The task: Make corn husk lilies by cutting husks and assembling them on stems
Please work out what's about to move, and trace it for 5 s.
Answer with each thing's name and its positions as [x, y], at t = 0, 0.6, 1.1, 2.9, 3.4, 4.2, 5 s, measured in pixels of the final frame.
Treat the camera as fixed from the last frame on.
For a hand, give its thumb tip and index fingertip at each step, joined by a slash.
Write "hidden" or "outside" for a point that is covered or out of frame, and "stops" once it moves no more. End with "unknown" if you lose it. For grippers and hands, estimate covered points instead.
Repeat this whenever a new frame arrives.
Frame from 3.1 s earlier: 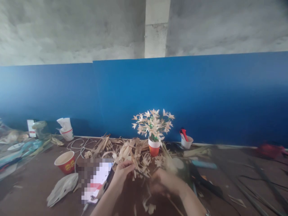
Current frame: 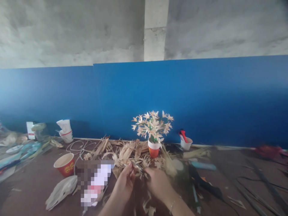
small scissors: [141, 171] [140, 171] [140, 171] [155, 171] hidden hidden hidden
thin wooden stick: hidden hidden hidden hidden [150, 171] [159, 173] [141, 170]
small corn husk petal: hidden hidden hidden [142, 176] [141, 171] [140, 167] [144, 172]
left hand: [132, 164]/[131, 164] [132, 165]/[132, 165] [132, 165]/[131, 165] [141, 176]/[144, 178] [142, 170]/[141, 171] [141, 169]/[139, 168] [144, 171]/[143, 178]
right hand: [146, 177]/[142, 176] [147, 178]/[142, 174] [147, 179]/[143, 174] [160, 176]/[158, 171] [156, 179]/[155, 178] [168, 173]/[162, 170] [147, 174]/[141, 169]

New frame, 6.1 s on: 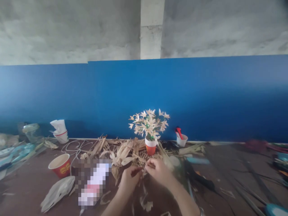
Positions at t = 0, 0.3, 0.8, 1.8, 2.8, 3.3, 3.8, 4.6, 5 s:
thin wooden stick: [144, 160] [145, 171] [140, 167] [137, 165] [144, 154] [148, 171] [144, 166] [137, 166] [141, 159]
small corn husk petal: hidden hidden [141, 171] [139, 167] [137, 165] hidden hidden hidden hidden
small corn husk petal: hidden hidden hidden hidden hidden hidden [132, 167] [135, 168] [141, 170]
left hand: [142, 172]/[143, 172] [139, 176]/[143, 177] [139, 176]/[142, 176] [140, 167]/[137, 158] [139, 165]/[138, 172] [132, 167]/[133, 170] [133, 172]/[134, 173] [138, 167]/[136, 171] [142, 170]/[140, 175]
right hand: [148, 167]/[147, 171] [156, 179]/[155, 184] [146, 172]/[145, 176] [141, 169]/[137, 164] [149, 163]/[143, 155] [157, 178]/[155, 180] [149, 168]/[148, 174] [148, 173]/[137, 162] [143, 167]/[142, 168]

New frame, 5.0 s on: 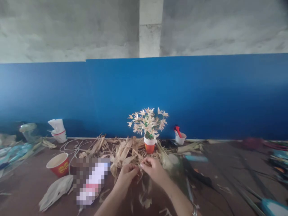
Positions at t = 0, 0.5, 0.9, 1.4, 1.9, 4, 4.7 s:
thin wooden stick: [140, 157] [147, 170] [147, 164] [142, 159] [141, 155] [138, 159] [136, 158]
small corn husk petal: [140, 168] [143, 179] hidden hidden hidden hidden hidden
small corn husk petal: hidden hidden hidden [140, 167] [141, 167] [134, 168] [138, 162]
left hand: [141, 168]/[139, 172] [137, 185]/[145, 184] [139, 182]/[142, 183] [142, 167]/[140, 172] [142, 168]/[140, 174] unknown
right hand: [142, 165]/[141, 166] [154, 174]/[154, 179] [154, 171]/[155, 176] [143, 165]/[144, 171] [143, 162]/[144, 169] [137, 170]/[134, 173] [140, 159]/[136, 159]

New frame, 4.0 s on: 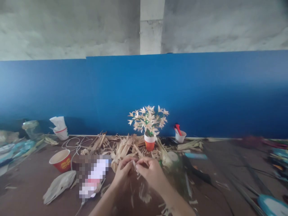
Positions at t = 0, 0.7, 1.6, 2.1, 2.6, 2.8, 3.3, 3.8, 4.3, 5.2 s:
thin wooden stick: [139, 156] [136, 155] [137, 155] [135, 159] [137, 154] [138, 156] [144, 149] [148, 167] [147, 158] [153, 166]
small corn husk petal: [135, 164] [138, 159] [138, 158] [134, 160] [138, 159] [138, 157] [135, 158] hidden hidden hidden
right hand: [137, 166]/[135, 170] [140, 156]/[137, 156] [141, 160]/[138, 153] [144, 169]/[133, 158] [142, 156]/[139, 153] [140, 161]/[135, 157] [149, 158]/[143, 149] [151, 171]/[152, 175] [151, 161]/[154, 168] [168, 161]/[164, 162]

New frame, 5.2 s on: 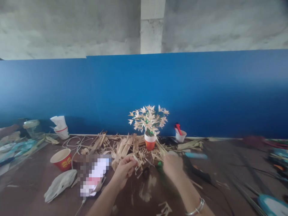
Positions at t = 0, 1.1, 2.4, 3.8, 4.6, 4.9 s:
thin wooden stick: [153, 165] [142, 160] hidden [138, 154] [137, 158] [136, 159]
left hand: [138, 160]/[135, 163] [140, 162]/[138, 167] [136, 159]/[136, 162] [138, 159]/[138, 158] [140, 159]/[138, 167] [137, 159]/[135, 167]
right hand: [168, 161]/[164, 162] [145, 163]/[143, 166] unknown

